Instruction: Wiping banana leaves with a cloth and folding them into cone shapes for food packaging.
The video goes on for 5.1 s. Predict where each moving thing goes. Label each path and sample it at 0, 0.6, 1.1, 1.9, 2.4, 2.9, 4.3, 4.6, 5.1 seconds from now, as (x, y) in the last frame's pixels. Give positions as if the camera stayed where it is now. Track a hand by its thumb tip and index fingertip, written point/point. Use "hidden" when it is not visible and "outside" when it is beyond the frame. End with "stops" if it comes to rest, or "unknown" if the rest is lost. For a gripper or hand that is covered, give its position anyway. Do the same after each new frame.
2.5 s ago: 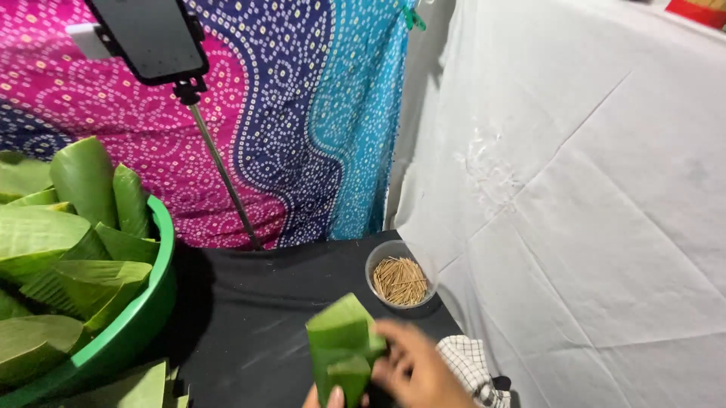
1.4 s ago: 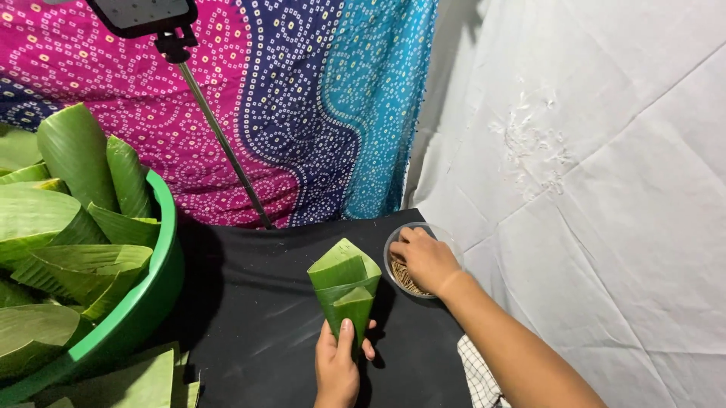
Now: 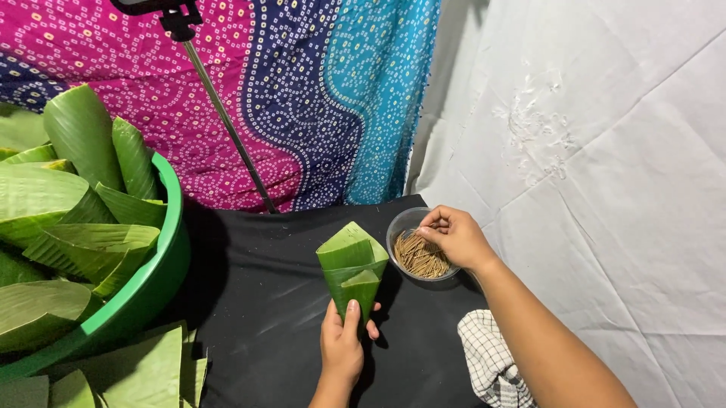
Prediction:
folded banana leaf cone: (353, 275) (354, 274) (350, 301) outside outside outside outside outside outside
wooden toothpick: (415, 231) (419, 230) (421, 330) hidden hidden hidden hidden hidden hidden
left hand: (352, 303)/(362, 291) (354, 301)/(363, 288) (349, 337)/(360, 318) outside outside outside outside outside outside
right hand: (424, 232)/(425, 231) (427, 229)/(428, 232) (428, 343)/(437, 345) outside outside outside outside outside outside

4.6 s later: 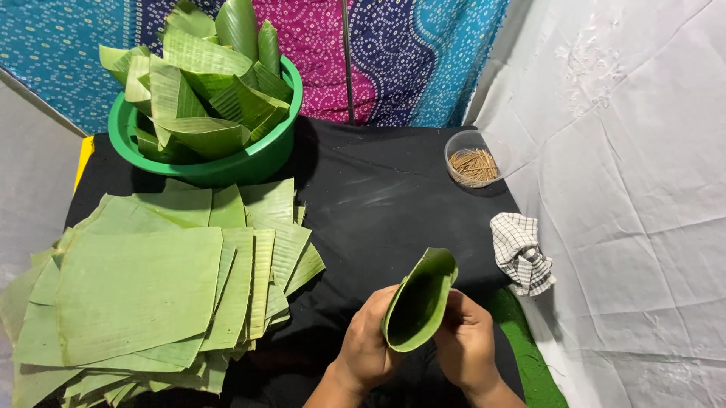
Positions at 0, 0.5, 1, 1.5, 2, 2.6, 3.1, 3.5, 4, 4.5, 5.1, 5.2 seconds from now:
folded banana leaf cone: (419, 304) (427, 330) (416, 315) (404, 276) (411, 274) (412, 281) (398, 271) (402, 276) (398, 277) (407, 279) (402, 277) (400, 275)
left hand: (412, 324)/(407, 291) (428, 330)/(412, 306) (419, 332)/(402, 294) (394, 327)/(401, 305) (400, 328)/(401, 290) (399, 338)/(402, 290) (392, 327)/(404, 301) (397, 335)/(409, 309) (391, 331)/(402, 296) (390, 335)/(404, 296) (387, 334)/(399, 301) (384, 332)/(396, 300)
right hand: (423, 319)/(422, 296) (425, 327)/(429, 313) (419, 327)/(425, 308) (431, 322)/(442, 332) (426, 329)/(451, 343) (424, 332)/(452, 343) (418, 326)/(433, 323) (426, 332)/(434, 334) (420, 331)/(439, 337) (415, 332)/(436, 344) (416, 335)/(416, 324) (418, 338)/(415, 323)

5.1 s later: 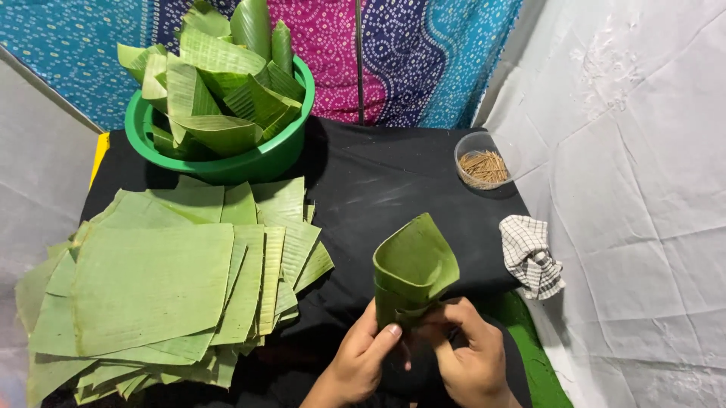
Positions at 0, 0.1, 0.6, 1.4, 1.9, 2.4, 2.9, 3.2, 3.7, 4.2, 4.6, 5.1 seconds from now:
folded banana leaf cone: (412, 275) (409, 273) (408, 275) (400, 279) (401, 287) (413, 314) (414, 307) (397, 247) (408, 249) (407, 252) (405, 256) (414, 251)
white checkered cloth: (530, 255) (530, 255) (530, 255) (530, 255) (530, 255) (530, 255) (530, 255) (530, 255) (521, 218) (441, 215) (424, 221) (453, 202)
left hand: (396, 331)/(408, 299) (394, 329)/(406, 298) (396, 327)/(412, 311) (390, 327)/(407, 323) (388, 339)/(405, 317) (406, 363)/(408, 316) (411, 346)/(413, 327) (397, 265)/(395, 268) (402, 265)/(404, 267) (400, 269)/(404, 267) stops
right hand: (425, 333)/(426, 322) (427, 336)/(425, 321) (420, 335)/(433, 331) (409, 335)/(422, 353) (416, 336)/(437, 305) (426, 346)/(413, 287) (431, 326)/(428, 283) (486, 237)/(504, 204) (522, 229)/(525, 209) (420, 247)/(409, 229) (401, 262)/(388, 243) (442, 215)/(433, 199)

